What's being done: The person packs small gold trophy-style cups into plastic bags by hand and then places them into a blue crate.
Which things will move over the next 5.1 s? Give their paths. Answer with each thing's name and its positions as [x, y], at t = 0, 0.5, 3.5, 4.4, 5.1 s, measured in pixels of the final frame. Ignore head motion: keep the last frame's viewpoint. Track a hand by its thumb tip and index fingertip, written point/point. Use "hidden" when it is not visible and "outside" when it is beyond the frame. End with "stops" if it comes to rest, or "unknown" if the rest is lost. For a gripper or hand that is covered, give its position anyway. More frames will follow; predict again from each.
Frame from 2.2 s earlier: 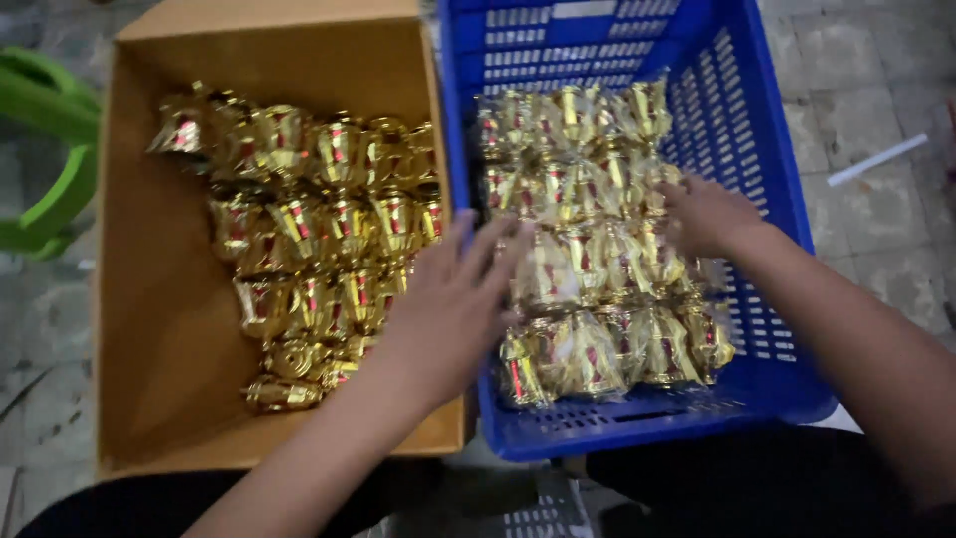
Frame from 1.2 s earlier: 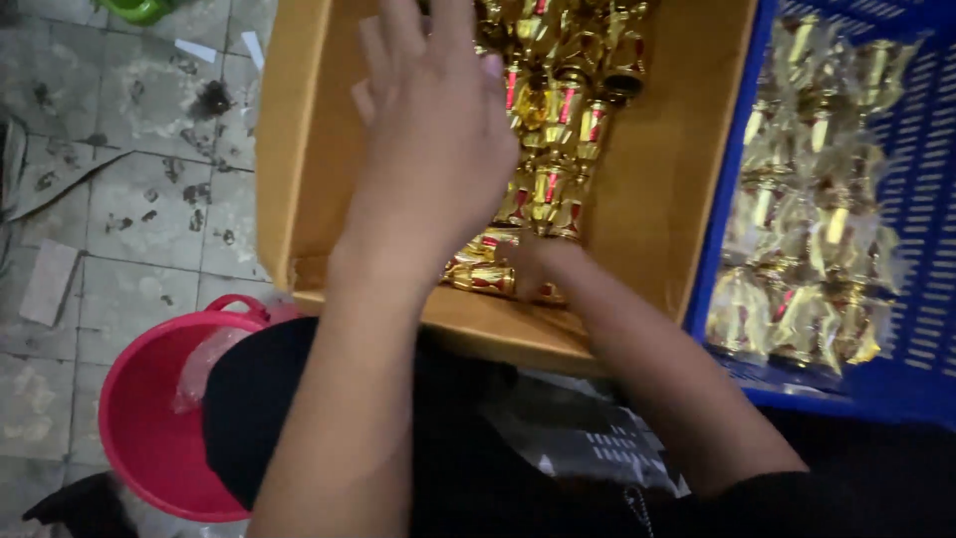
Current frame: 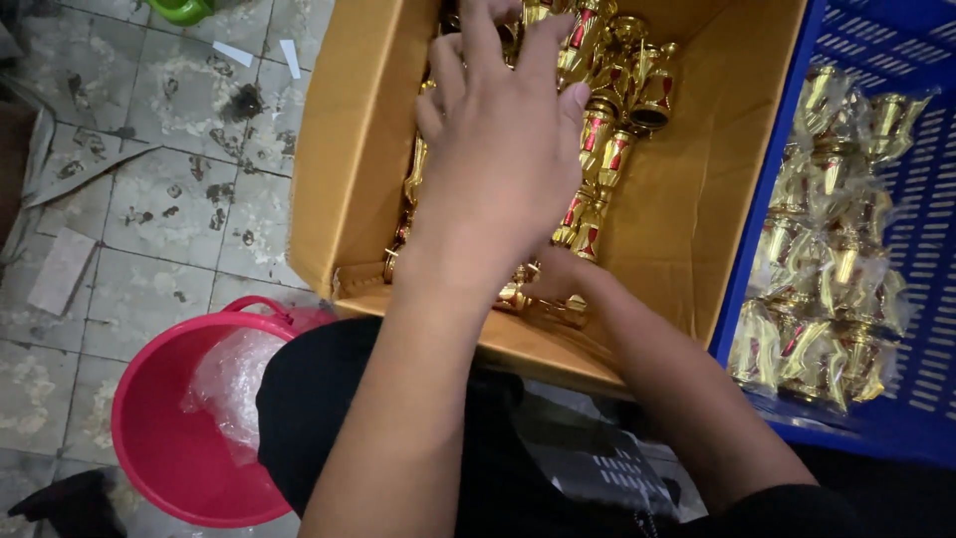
right hand: [521, 292]/[523, 253] [523, 308]/[554, 312] outside outside/[657, 497] unknown

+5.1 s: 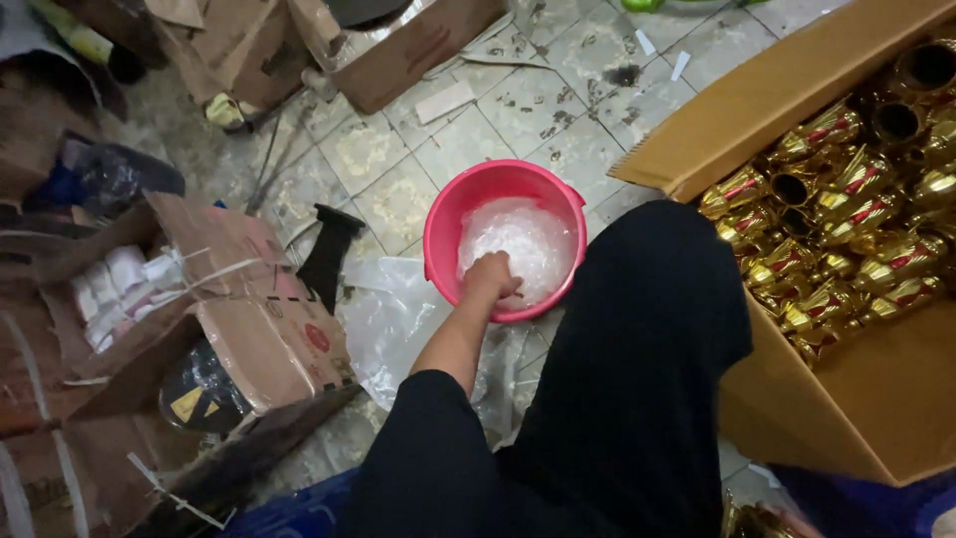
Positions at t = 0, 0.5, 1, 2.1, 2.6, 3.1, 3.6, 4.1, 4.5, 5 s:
small clear plastic bag: [508, 262] [529, 247] outside outside outside outside outside outside outside outside
left hand: [525, 283]/[503, 260] [536, 233]/[531, 219] outside outside outside outside outside outside outside outside

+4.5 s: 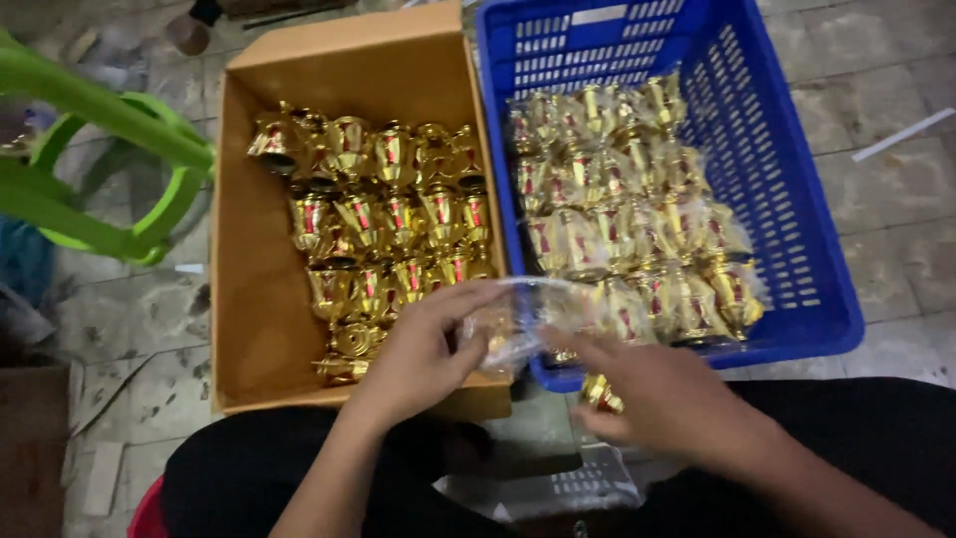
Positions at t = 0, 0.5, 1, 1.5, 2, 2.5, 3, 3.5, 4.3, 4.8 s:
gold trophy cup with red panels: [602, 392] [661, 324] [554, 363] [525, 386] [559, 327] [575, 296] [538, 298] [553, 295] [559, 404] [544, 377]
small clear plastic bag: [523, 317] [495, 304] [526, 322] [531, 365] [608, 305] [634, 289] [598, 291] [597, 284] [581, 389] [559, 355]
left hand: [475, 332]/[504, 282] [438, 316]/[459, 270] [537, 379]/[545, 300] [519, 400]/[547, 319] [538, 368]/[492, 283] [593, 385]/[580, 376] [561, 358]/[556, 321] [556, 384]/[532, 320] [545, 417]/[555, 350] [542, 361]/[557, 337]
right hand: [579, 414]/[553, 329] [626, 331]/[608, 271] [539, 410]/[569, 359] [530, 406]/[503, 369] [563, 306]/[573, 272] [618, 273]/[619, 233] [564, 305]/[591, 240] [580, 319]/[601, 258] [556, 416]/[526, 365] [564, 382]/[537, 329]

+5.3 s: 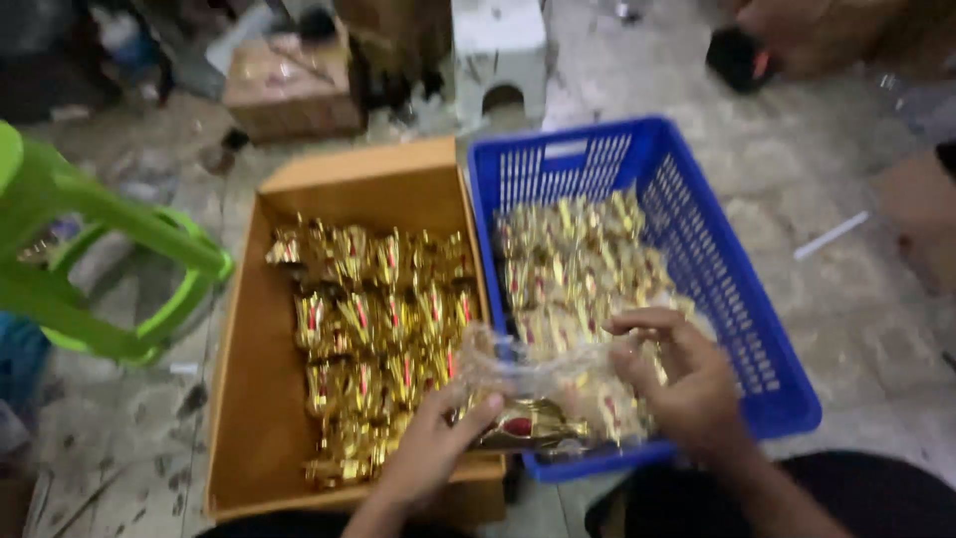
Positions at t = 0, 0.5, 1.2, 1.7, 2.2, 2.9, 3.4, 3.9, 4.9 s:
gold trophy cup with red panels: [523, 423] [520, 402] [507, 427] [512, 453] [532, 465] [530, 497] [535, 499] [531, 507] [511, 453]
small clear plastic bag: [541, 386] [516, 383] [503, 410] [515, 441] [531, 453] [534, 486] [532, 492] [531, 494] [514, 445]
left hand: [498, 395]/[507, 383] [475, 388]/[487, 372] [419, 368]/[441, 372] [449, 395]/[470, 411] [530, 460]/[529, 438] [542, 484]/[520, 468] [546, 482]/[511, 474] [539, 482]/[495, 469] [527, 427]/[515, 436]
right hand: [602, 363]/[606, 321] [568, 375]/[545, 391] [559, 384]/[519, 380] [549, 401]/[555, 399] [532, 423]/[540, 435] [538, 463]/[516, 473] [531, 473]/[528, 468] [535, 482]/[535, 468] [530, 440]/[516, 428]

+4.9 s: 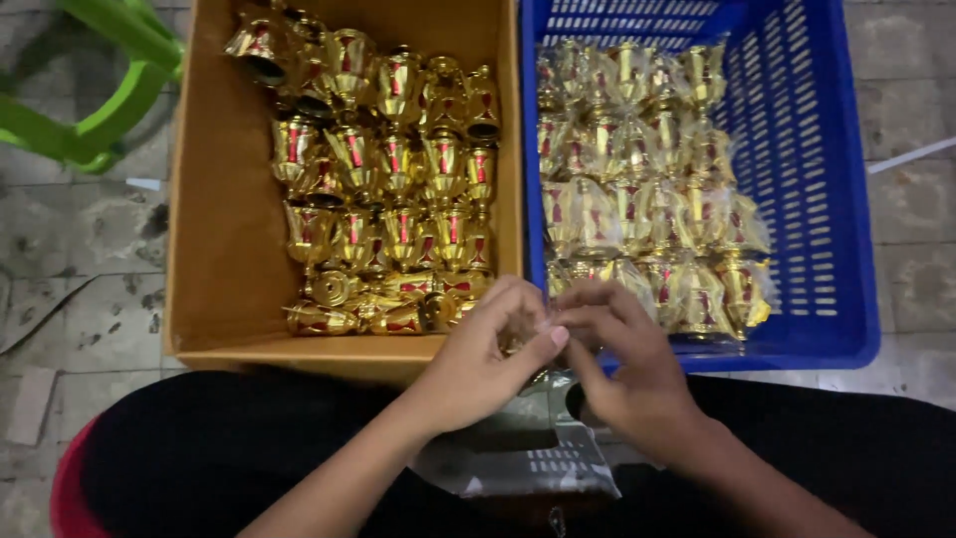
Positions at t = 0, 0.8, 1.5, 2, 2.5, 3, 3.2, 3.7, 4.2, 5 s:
gold trophy cup with red panels: [535, 356] [559, 352] [558, 372] [552, 339] [500, 337] [619, 258] [644, 233] [572, 277] [510, 246] [574, 119]
small clear plastic bag: [541, 347] [561, 340] [558, 362] [552, 327] [499, 341] [619, 258] [644, 233] [576, 272] [514, 238] [574, 116]
left hand: [563, 331]/[545, 337] [541, 310]/[534, 326] [541, 302]/[524, 316] [513, 274]/[504, 286] [483, 283]/[486, 285] [572, 339]/[572, 348] [556, 383]/[575, 353] [489, 322]/[490, 243] [485, 272]/[465, 240] [548, 362]/[576, 326]
right hand: [558, 343]/[544, 327] [586, 335]/[604, 328] [564, 354]/[565, 324] [598, 307]/[606, 299] [518, 392]/[532, 276] [588, 286]/[620, 265] [619, 240]/[665, 224] [647, 271]/[624, 264] [549, 256]/[567, 217] [545, 141]/[570, 107]

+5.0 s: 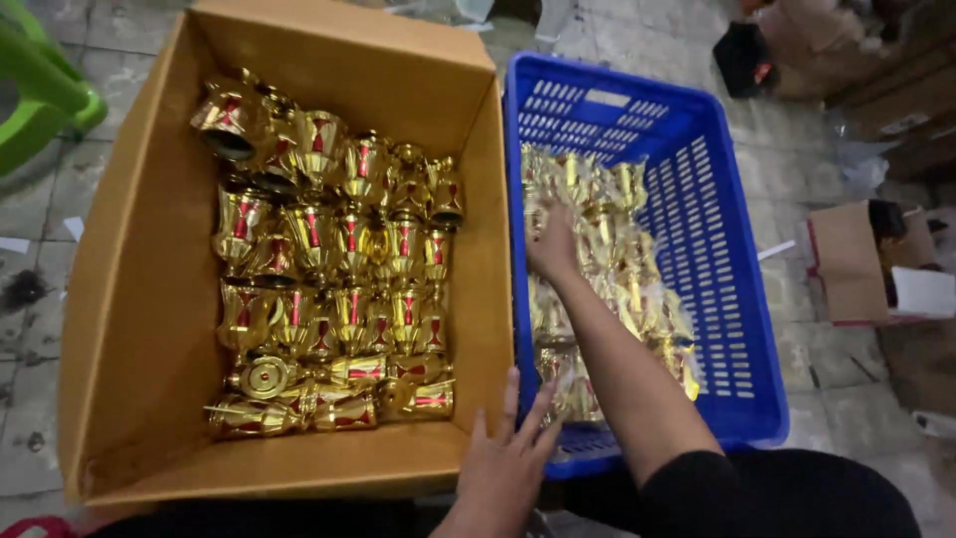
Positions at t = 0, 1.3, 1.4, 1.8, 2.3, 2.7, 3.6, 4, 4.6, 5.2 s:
gold trophy cup with red panels: hidden hidden hidden hidden hidden [390, 374] [403, 394] [447, 251] [555, 391] [535, 403]
left hand: [540, 457]/[562, 418] [531, 463]/[561, 415] [540, 449]/[568, 407] [563, 443]/[568, 423] [513, 382]/[512, 393] [516, 372]/[510, 395] [488, 343]/[487, 355] [491, 355]/[452, 289] [582, 458]/[538, 332] [564, 444]/[533, 349]
right hand: [517, 233]/[538, 205] [543, 222]/[540, 208] [546, 213]/[538, 202] [466, 164]/[456, 165] [331, 439]/[338, 400] [349, 353]/[349, 358] [372, 399]/[382, 401] [456, 221]/[467, 225] [690, 340]/[694, 318] [551, 454]/[542, 460]

